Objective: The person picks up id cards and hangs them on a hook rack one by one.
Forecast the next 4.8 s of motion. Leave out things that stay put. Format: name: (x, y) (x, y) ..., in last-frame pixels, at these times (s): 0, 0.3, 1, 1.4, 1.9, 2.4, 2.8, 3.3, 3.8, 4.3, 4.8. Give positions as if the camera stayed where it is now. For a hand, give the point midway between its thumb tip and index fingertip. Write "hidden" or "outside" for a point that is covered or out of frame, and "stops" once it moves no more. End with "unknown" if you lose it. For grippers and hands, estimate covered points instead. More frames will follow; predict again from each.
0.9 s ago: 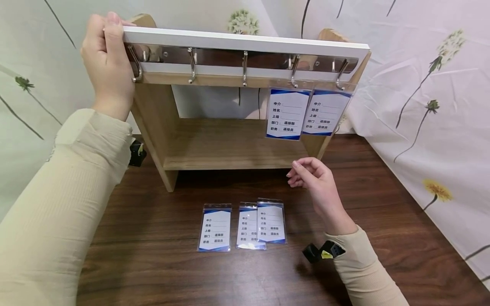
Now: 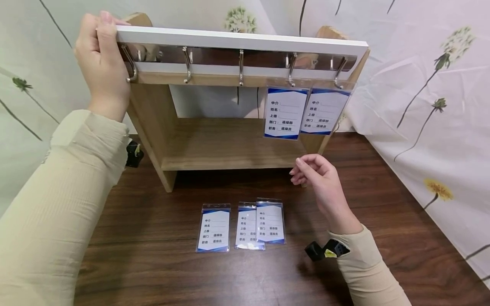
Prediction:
right hand: (287, 163) (288, 162) (279, 166) (270, 174) (262, 182) (259, 194) (259, 200) (259, 206) (261, 214) (267, 214) (266, 201)

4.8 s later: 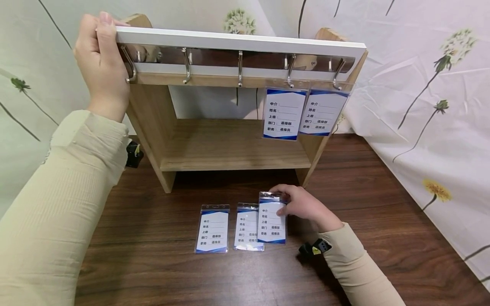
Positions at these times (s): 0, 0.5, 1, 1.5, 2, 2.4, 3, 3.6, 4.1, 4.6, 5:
blue and white ID card: (272, 218) (271, 214) (268, 210) (267, 202) (264, 189) (262, 180) (258, 162) (252, 140) (245, 125) (237, 114) (238, 116)
right hand: (265, 203) (265, 198) (263, 192) (265, 183) (265, 176) (265, 167) (260, 145) (254, 117) (248, 100) (240, 89) (239, 86)

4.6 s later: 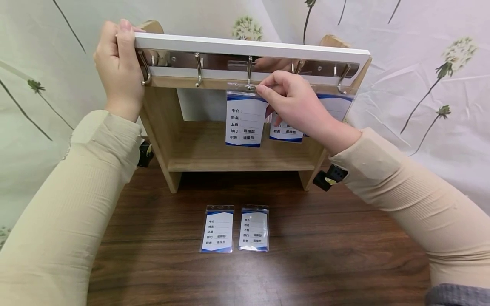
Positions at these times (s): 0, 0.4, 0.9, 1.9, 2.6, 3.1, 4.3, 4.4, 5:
right hand: (248, 92) (248, 90) (246, 89) (247, 89) (247, 86) (260, 100) (266, 147) (267, 149) (273, 164)

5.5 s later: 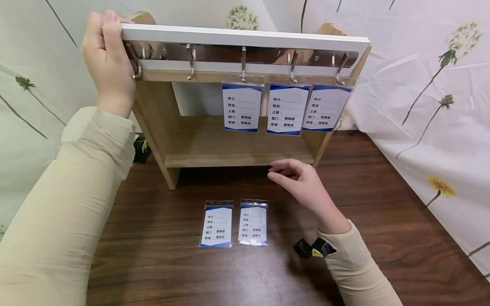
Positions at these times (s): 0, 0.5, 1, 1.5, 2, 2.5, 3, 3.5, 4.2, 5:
blue and white ID card: (253, 223) (253, 223) (253, 223) (253, 223) (253, 222) (253, 223) (255, 225) (256, 226) (257, 221) (249, 208)
right hand: (260, 170) (252, 184) (248, 196) (247, 203) (247, 212) (248, 214) (249, 216) (250, 217) (248, 203) (245, 189)

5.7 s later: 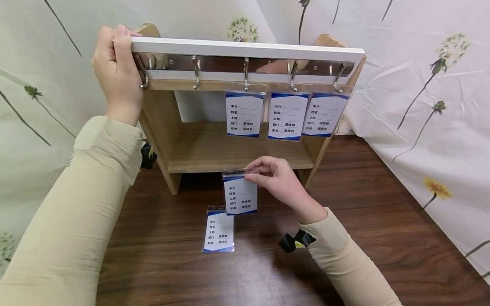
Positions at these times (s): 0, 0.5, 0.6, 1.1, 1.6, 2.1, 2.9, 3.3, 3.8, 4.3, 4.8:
blue and white ID card: (240, 192) (232, 175) (230, 170) (220, 151) (207, 126) (198, 116) (200, 118) (201, 114) stops
right hand: (236, 174) (229, 157) (228, 152) (216, 127) (204, 100) (193, 88) (192, 84) (192, 83) (201, 86) (217, 97) (231, 120)

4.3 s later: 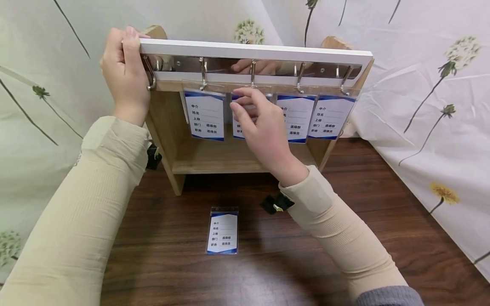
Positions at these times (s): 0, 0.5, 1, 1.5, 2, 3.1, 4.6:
right hand: (223, 99) (236, 122) (244, 135) (247, 148) (246, 160) (226, 191) (218, 217)

